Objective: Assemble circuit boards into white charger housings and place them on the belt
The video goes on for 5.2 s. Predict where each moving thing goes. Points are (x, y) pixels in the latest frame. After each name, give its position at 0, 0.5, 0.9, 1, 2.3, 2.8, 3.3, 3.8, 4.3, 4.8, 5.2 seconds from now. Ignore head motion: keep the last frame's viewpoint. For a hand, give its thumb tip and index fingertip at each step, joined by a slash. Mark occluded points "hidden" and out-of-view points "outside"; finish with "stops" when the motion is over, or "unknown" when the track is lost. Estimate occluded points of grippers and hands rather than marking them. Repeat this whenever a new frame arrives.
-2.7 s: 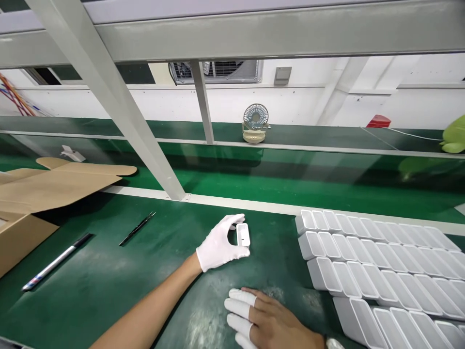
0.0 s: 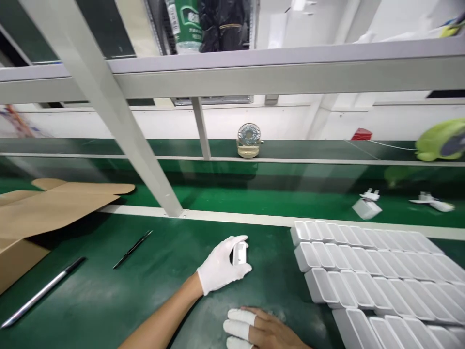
circuit board with white plug cap: (437, 204) (437, 204) (437, 204) (437, 204) (437, 204) (437, 204) (437, 204) (324, 188) outside outside hidden
right hand: outside/(226, 341) outside/(231, 339) outside/(226, 344) outside/(225, 344) outside/(226, 346) (282, 284)/(271, 268) (348, 202)/(349, 197) (317, 192)/(319, 185) outside/(259, 343) outside/(266, 324) (277, 314)/(263, 275)

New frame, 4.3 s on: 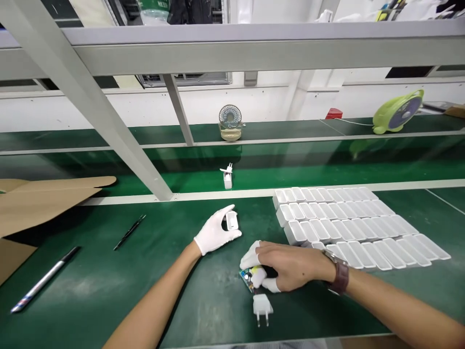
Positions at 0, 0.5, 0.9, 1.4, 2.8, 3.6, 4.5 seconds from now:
white charger housing: (232, 221) (232, 222) (230, 222) (230, 232) (230, 236) stops
circuit board with white plug cap: (254, 283) (256, 290) (265, 287) (240, 233) (231, 229) stops
left hand: (238, 233)/(234, 205) (241, 236)/(233, 205) (241, 236)/(234, 209) (236, 243)/(234, 212) (233, 241)/(236, 222) (235, 242)/(236, 225) (238, 244)/(236, 223)
right hand: (265, 276)/(249, 274) (263, 294)/(254, 266) (261, 252)/(248, 227) (257, 242)/(251, 219) (253, 243)/(246, 221) stops

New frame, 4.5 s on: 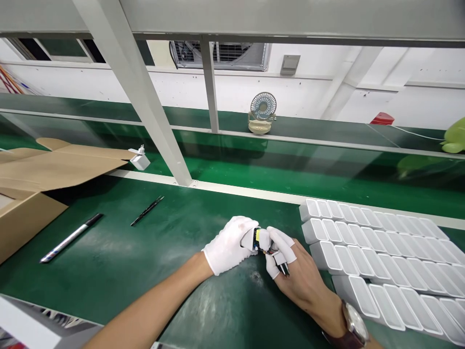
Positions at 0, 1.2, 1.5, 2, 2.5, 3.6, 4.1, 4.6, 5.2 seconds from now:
white charger housing: (248, 239) (248, 239) (249, 240) (248, 240) (248, 241) (260, 242) (256, 248) (248, 246) (251, 247)
circuit board with white plug cap: (262, 241) (263, 241) (263, 241) (262, 242) (262, 242) (251, 231) (250, 234) (239, 252) (240, 249)
left hand: (256, 249)/(258, 226) (257, 250)/(259, 228) (258, 250)/(259, 228) (257, 248)/(259, 234) (257, 250)/(260, 230) (258, 241)/(258, 224) (249, 238)/(254, 218) (241, 232)/(250, 215) (246, 233)/(254, 229)
right hand: (274, 255)/(271, 232) (275, 255)/(271, 231) (274, 255)/(269, 232) (274, 255)/(269, 232) (273, 256)/(268, 234) (268, 256)/(257, 243) (265, 259)/(254, 246) (256, 261)/(244, 248) (255, 259)/(250, 243)

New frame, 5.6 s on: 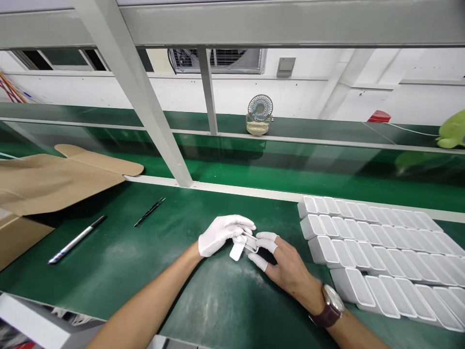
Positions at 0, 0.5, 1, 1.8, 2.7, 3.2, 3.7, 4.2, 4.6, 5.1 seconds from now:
white charger housing: (251, 243) (249, 242) (251, 241) (251, 240) (254, 239) (264, 244) (260, 240) (258, 237) (265, 239) (275, 238)
circuit board with white plug cap: (240, 246) (239, 246) (241, 245) (241, 244) (245, 245) (261, 228) (256, 227) (252, 228) (255, 236) (267, 233)
left hand: (244, 230)/(253, 226) (243, 231)/(253, 226) (243, 229)/(253, 226) (244, 229)/(254, 227) (245, 229)/(252, 225) (264, 257)/(261, 220) (260, 252)/(261, 221) (254, 247)/(254, 226) (256, 248)/(254, 228) (256, 243)/(257, 230)
right hand: (256, 257)/(255, 242) (255, 257)/(252, 246) (256, 253)/(255, 238) (260, 254)/(255, 242) (257, 254)/(248, 237) (270, 234)/(259, 232) (269, 233)/(258, 230) (263, 247)/(255, 234) (262, 247)/(254, 236) (266, 243)/(259, 232)

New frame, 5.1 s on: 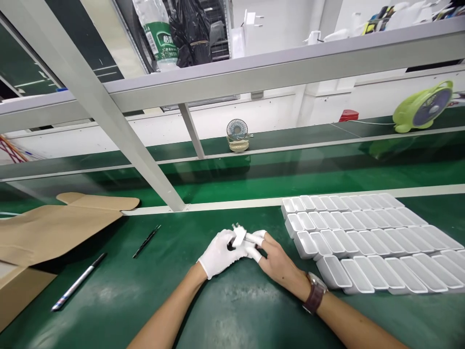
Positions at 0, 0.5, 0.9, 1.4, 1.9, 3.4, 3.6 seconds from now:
white charger housing: (248, 241) (246, 244) (242, 246) (239, 245) (217, 190) (194, 186) (194, 186)
circuit board with white plug cap: (240, 238) (243, 231) (237, 236) (230, 238) (212, 186) (187, 183) (187, 183)
white charger housing: (305, 244) (305, 244) (305, 244) (305, 244) (305, 244) (245, 220) (246, 220)
left hand: (246, 252)/(245, 240) (247, 253)/(245, 230) (245, 256)/(244, 237) (240, 249)/(237, 241) (215, 187)/(211, 187) (239, 223)/(245, 219) (248, 230)/(245, 223)
right hand: (250, 250)/(245, 240) (255, 235)/(247, 246) (248, 252)/(242, 241) (241, 313)/(230, 304) (234, 302)/(237, 302) (247, 308)/(248, 304) (247, 309)/(243, 302)

